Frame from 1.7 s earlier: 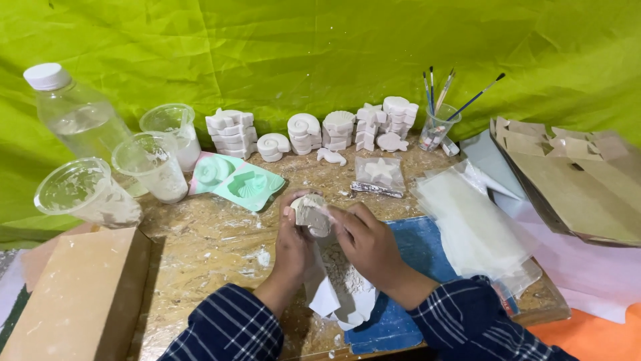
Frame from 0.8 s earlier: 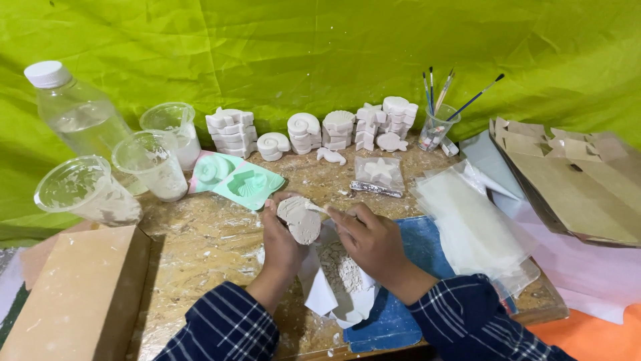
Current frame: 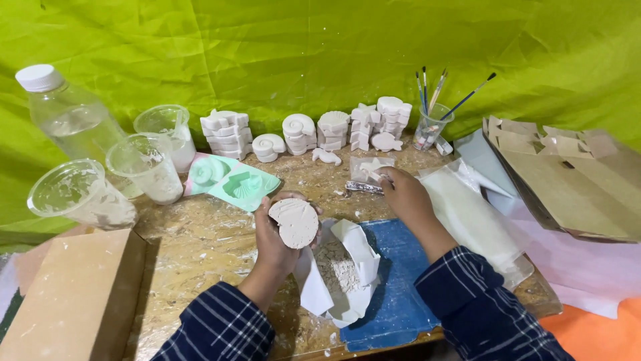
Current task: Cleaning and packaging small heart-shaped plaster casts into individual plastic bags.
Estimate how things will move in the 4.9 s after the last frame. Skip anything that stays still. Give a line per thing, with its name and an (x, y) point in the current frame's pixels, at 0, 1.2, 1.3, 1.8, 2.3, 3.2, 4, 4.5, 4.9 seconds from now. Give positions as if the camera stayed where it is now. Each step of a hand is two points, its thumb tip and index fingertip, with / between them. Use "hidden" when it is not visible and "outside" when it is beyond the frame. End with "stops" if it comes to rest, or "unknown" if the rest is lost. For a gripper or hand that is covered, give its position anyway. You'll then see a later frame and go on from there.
white spiral shell plaster cast: (294, 222) (305, 225) (301, 223) (305, 226) (308, 226) (316, 237) (300, 214) (289, 214) (298, 217)
flat wooden scraping stick: (379, 178) (319, 219) (316, 231) (316, 237) (318, 226) (323, 213) (336, 198) (321, 210) (327, 206)
left hand: (265, 200)/(302, 198) (285, 198)/(312, 206) (283, 196)/(305, 204) (287, 199)/(311, 208) (285, 193)/(317, 208) (283, 200)/(328, 223) (268, 190)/(306, 200) (258, 188)/(298, 198) (263, 190)/(305, 200)
right hand: (383, 181)/(378, 173) (337, 223)/(317, 221) (334, 230)/(315, 228) (331, 233)/(312, 232) (332, 229)/(316, 227) (334, 219)/(322, 215) (347, 203)/(341, 192) (331, 219)/(323, 214) (339, 209)/(329, 202)

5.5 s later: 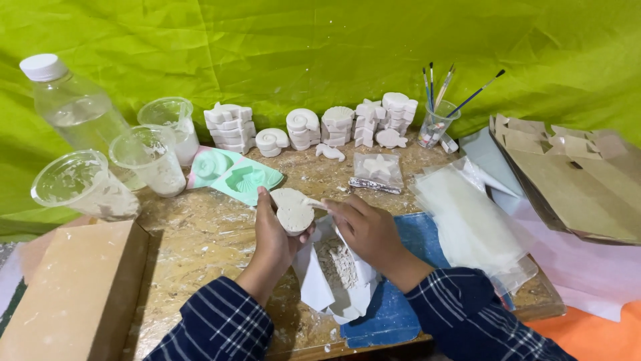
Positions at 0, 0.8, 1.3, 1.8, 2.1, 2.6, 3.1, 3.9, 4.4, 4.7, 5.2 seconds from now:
white spiral shell plaster cast: (292, 211) (296, 216) (300, 216) (300, 216) (297, 215) (298, 214) (307, 220) stops
flat wooden scraping stick: (320, 206) (318, 210) (319, 205) (317, 214) (317, 227) (313, 232) (316, 227) (310, 234) (310, 234) (313, 231) (317, 229)
left hand: (262, 190)/(300, 197) (261, 191)/(302, 203) (265, 192)/(307, 207) (265, 193)/(306, 204) (262, 190)/(306, 203) (263, 191)/(302, 204) (274, 193)/(318, 203) (276, 193)/(321, 211) stops
right hand: (338, 214)/(323, 207) (333, 221)/(323, 220) (335, 215)/(324, 213) (335, 221)/(323, 222) (328, 235)/(319, 236) (326, 239)/(317, 240) (327, 235)/(322, 237) (324, 242)/(312, 230) (327, 240)/(315, 237) (326, 236)/(319, 235) (328, 233)/(322, 237)

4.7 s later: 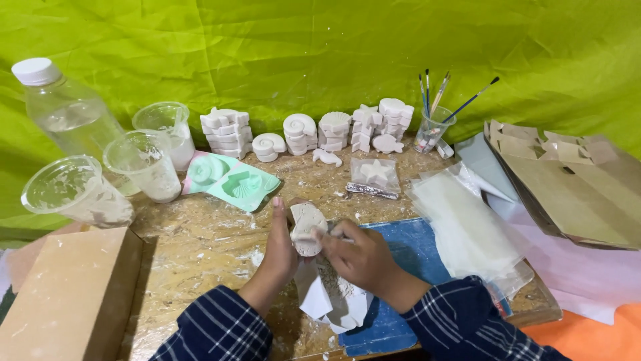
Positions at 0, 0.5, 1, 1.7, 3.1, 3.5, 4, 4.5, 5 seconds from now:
white spiral shell plaster cast: (307, 229) (304, 227) (303, 227) (297, 224) (290, 221) (292, 222) (303, 225) (307, 228) (310, 232)
flat wooden scraping stick: (311, 238) (316, 236) (316, 241) (321, 229) (311, 235) (312, 234) (314, 230) (317, 223) (324, 219)
left hand: (273, 202)/(316, 213) (272, 197)/(316, 216) (272, 198)/(313, 217) (265, 194)/(306, 213) (254, 202)/(293, 206) (252, 202)/(293, 206) (267, 201)/(306, 208) (271, 198)/(313, 216) (280, 197)/(318, 216)
right hand: (324, 243)/(318, 242) (327, 240)/(321, 244) (325, 244)/(324, 248) (328, 237)/(327, 240) (319, 244)/(315, 239) (320, 245)/(312, 240) (322, 239)/(317, 241) (324, 234)/(323, 236) (337, 226)/(330, 228)

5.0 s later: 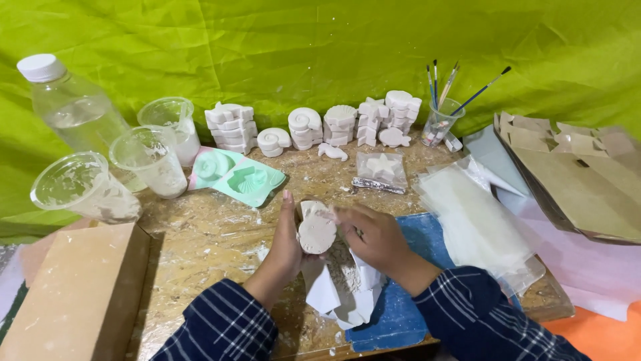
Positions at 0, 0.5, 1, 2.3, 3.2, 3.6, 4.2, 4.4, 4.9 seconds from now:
white spiral shell plaster cast: (316, 228) (307, 204) (324, 203) (299, 202) (301, 204) (303, 207) (296, 188) (300, 192) (301, 186)
flat wooden scraping stick: (330, 215) (381, 160) (372, 173) (325, 213) (334, 202) (329, 212) (369, 165) (364, 167) (390, 168)
left hand: (285, 192)/(324, 212) (322, 212)/(306, 193) (301, 200)/(333, 209) (279, 190)/(315, 204) (277, 192)/(316, 205) (280, 193)/(316, 203) (282, 191)/(281, 170) (292, 193)/(284, 171) (288, 190)/(299, 172)
right hand: (343, 222)/(335, 223) (387, 170)/(384, 157) (377, 180)/(373, 174) (337, 222)/(336, 222) (345, 210)/(343, 208) (337, 221)/(338, 218) (377, 184)/(374, 169) (372, 181)/(367, 170) (387, 174)/(388, 178)

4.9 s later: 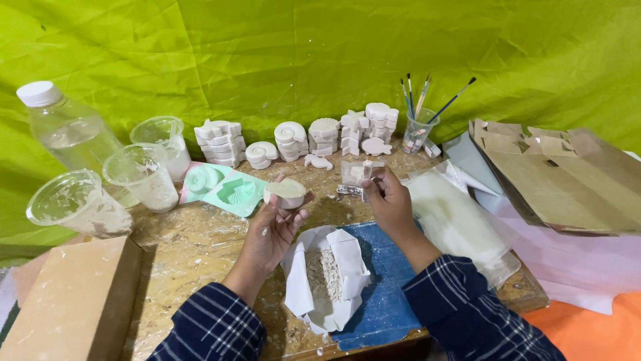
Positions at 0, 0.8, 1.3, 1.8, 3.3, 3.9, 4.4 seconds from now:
white spiral shell plaster cast: (285, 194) (289, 204) (289, 203) (290, 200) (307, 204) (299, 201) (305, 205)
flat wooden scraping stick: (368, 173) (320, 189) (314, 190) (314, 191) (323, 183) (321, 193) (325, 188)
left hand: (273, 197)/(284, 181) (257, 197)/(305, 199) (259, 197)/(307, 201) (265, 201)/(310, 200) (314, 212)/(300, 202) (305, 211)/(287, 204) (300, 212)/(285, 198)
right hand: (365, 179)/(367, 183) (330, 207)/(328, 185) (324, 209)/(321, 185) (326, 212)/(321, 191) (337, 204)/(329, 191) (329, 211)/(326, 199) (332, 209)/(329, 194)

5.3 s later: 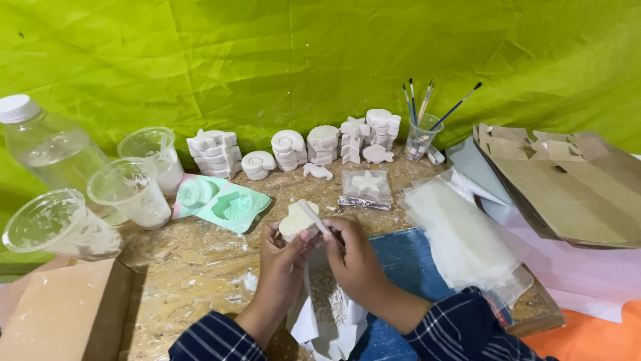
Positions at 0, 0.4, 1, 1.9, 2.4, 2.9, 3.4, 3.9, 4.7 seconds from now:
white spiral shell plaster cast: (299, 220) (300, 222) (297, 219) (303, 224) (311, 226) (317, 230) (328, 236) (318, 235) (310, 225)
flat wooden scraping stick: (314, 218) (318, 214) (311, 223) (321, 228) (325, 216) (326, 216) (343, 191) (341, 236) (338, 223)
left hand: (306, 235)/(285, 224) (310, 236)/(284, 227) (309, 238)/(266, 205) (312, 238)/(297, 206) (327, 249)/(281, 197) (330, 257)/(284, 196) (336, 264)/(293, 201) (321, 257)/(308, 209) (314, 245)/(302, 217)
right hand: (326, 240)/(324, 225) (330, 237)/(330, 224) (323, 245)/(324, 233) (341, 234)/(334, 221) (345, 226)/(337, 213) (355, 222)/(338, 213) (361, 204)/(357, 191) (332, 244)/(319, 215) (344, 221)/(338, 195)

